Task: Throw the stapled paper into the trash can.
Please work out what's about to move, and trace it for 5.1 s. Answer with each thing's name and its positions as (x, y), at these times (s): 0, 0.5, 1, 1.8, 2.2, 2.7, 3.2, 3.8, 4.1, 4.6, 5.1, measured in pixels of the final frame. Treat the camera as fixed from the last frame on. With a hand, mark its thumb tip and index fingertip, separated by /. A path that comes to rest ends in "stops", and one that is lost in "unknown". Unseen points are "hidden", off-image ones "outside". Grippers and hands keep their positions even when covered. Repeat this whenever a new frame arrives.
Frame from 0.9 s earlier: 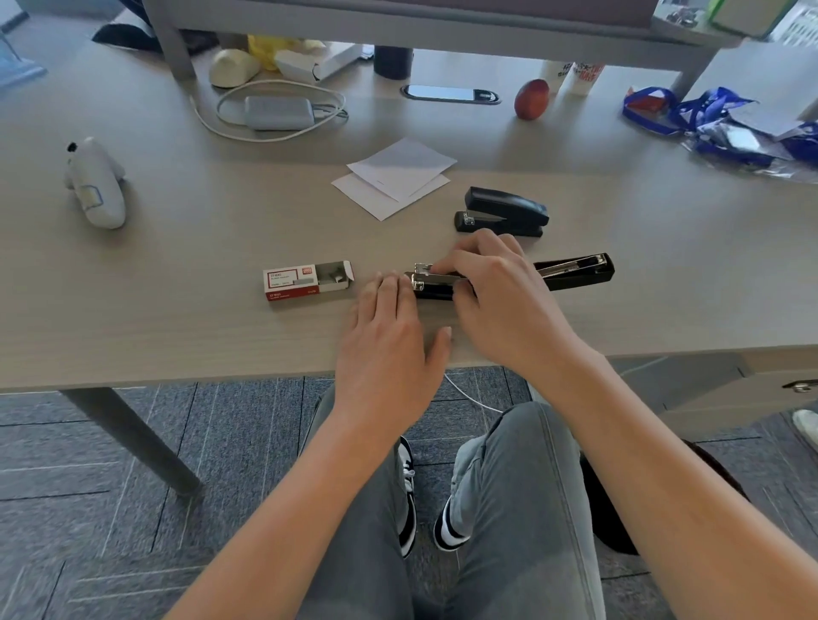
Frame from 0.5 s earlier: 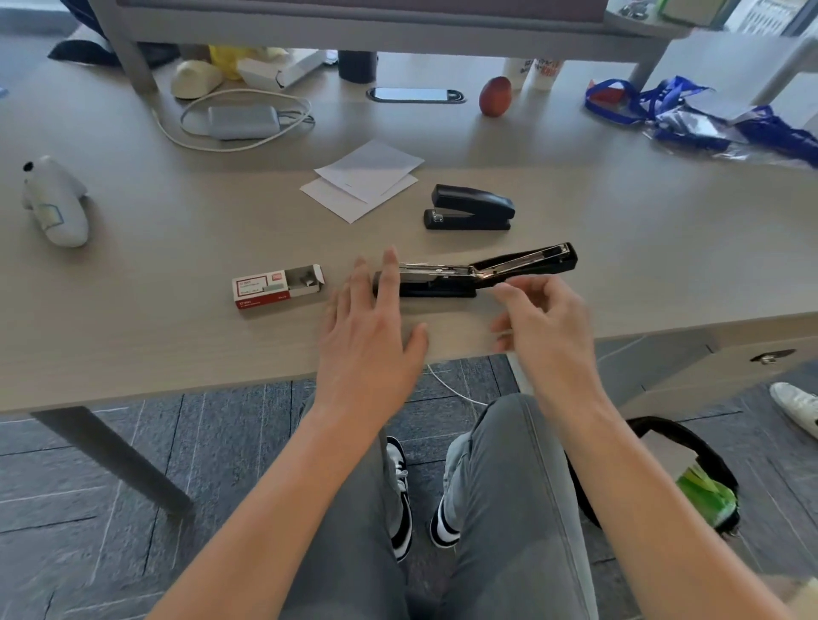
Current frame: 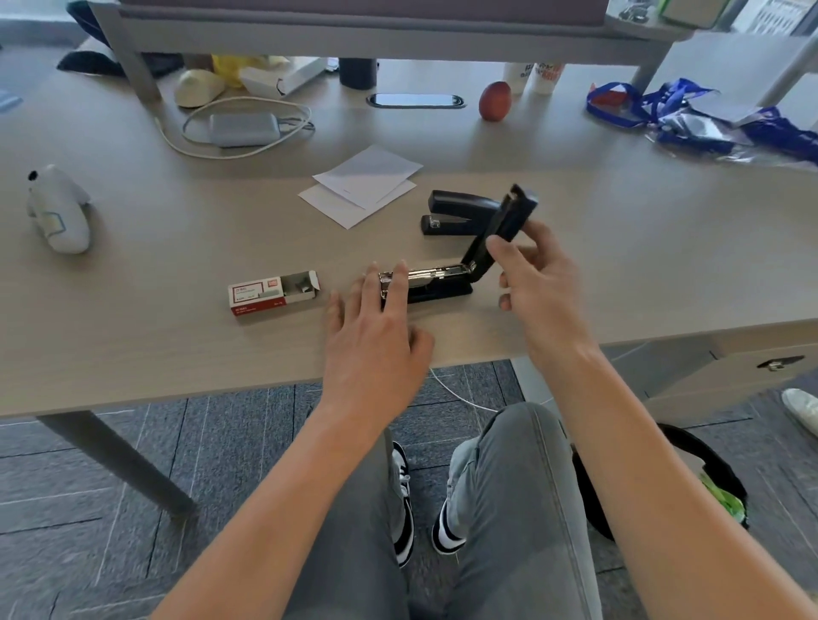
black stapler: (458, 268) (430, 273) (429, 239) (427, 237) (428, 235) (434, 235) (475, 244) (532, 313) (529, 319) (520, 315) (517, 310)
white paper sheet: (348, 205) (348, 205) (348, 205) (356, 180) (357, 179) (377, 132) (392, 218) (452, 255) (453, 259) (458, 265) (461, 254)
left hand: (415, 323)/(396, 256) (417, 324)/(392, 240) (400, 264)/(386, 195) (371, 192)/(367, 179) (361, 198)/(367, 195) (340, 141)/(343, 152) (332, 211)/(355, 193) (405, 236)/(415, 227) (415, 235)/(427, 229) (430, 226)/(424, 225) (431, 268)/(439, 257)
right hand: (494, 238)/(501, 221) (437, 286)/(430, 245) (435, 252)/(432, 215) (438, 245)/(436, 207) (439, 244)/(438, 207) (427, 251)/(446, 241) (459, 256)/(467, 258) (541, 282)/(508, 302) (535, 272)/(500, 305) (524, 271)/(497, 299) (519, 267)/(498, 296)

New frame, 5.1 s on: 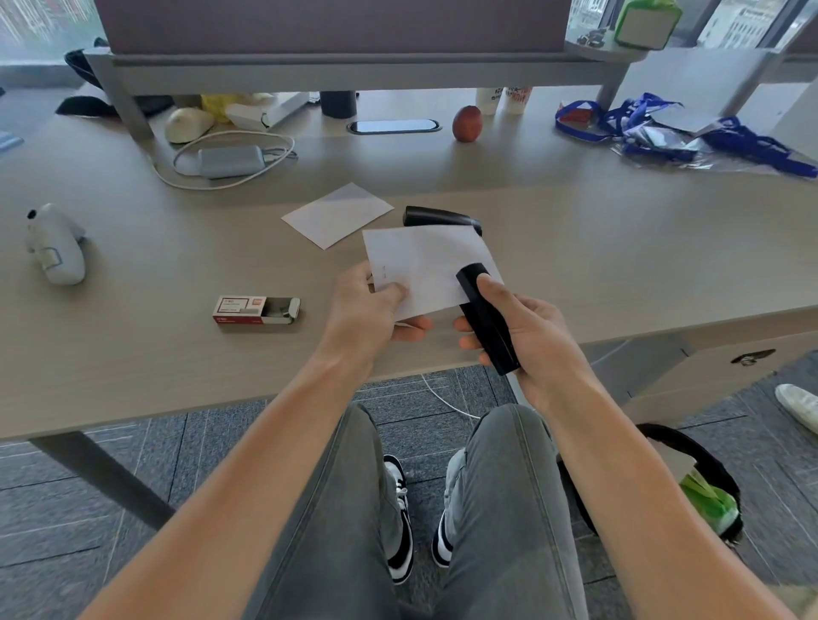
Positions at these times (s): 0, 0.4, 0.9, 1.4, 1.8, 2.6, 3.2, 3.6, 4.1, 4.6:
black stapler: (487, 318) (485, 310) (472, 293) (459, 280) (459, 280) (459, 280) (459, 280) (459, 280) hidden hidden
white paper sheet: (429, 268) (426, 258) (365, 231) (394, 245) (472, 266) (573, 314) outside outside (786, 492) (704, 473)
left hand: (401, 283)/(409, 272) (398, 280)/(407, 269) (335, 270)/(344, 252) (353, 268)/(363, 263) (389, 244)/(430, 260) (496, 283)/(514, 292) (743, 424)/(761, 420) (802, 485)/outside (728, 491)/(703, 467) (689, 525)/(644, 498)
right hand: (481, 278)/(466, 306) (476, 269)/(460, 298) (461, 300)/(467, 312) (468, 270)/(479, 214) (536, 264)/(528, 270) (652, 305)/(629, 314) outside outside (779, 534)/(796, 546) (697, 500)/(702, 507)

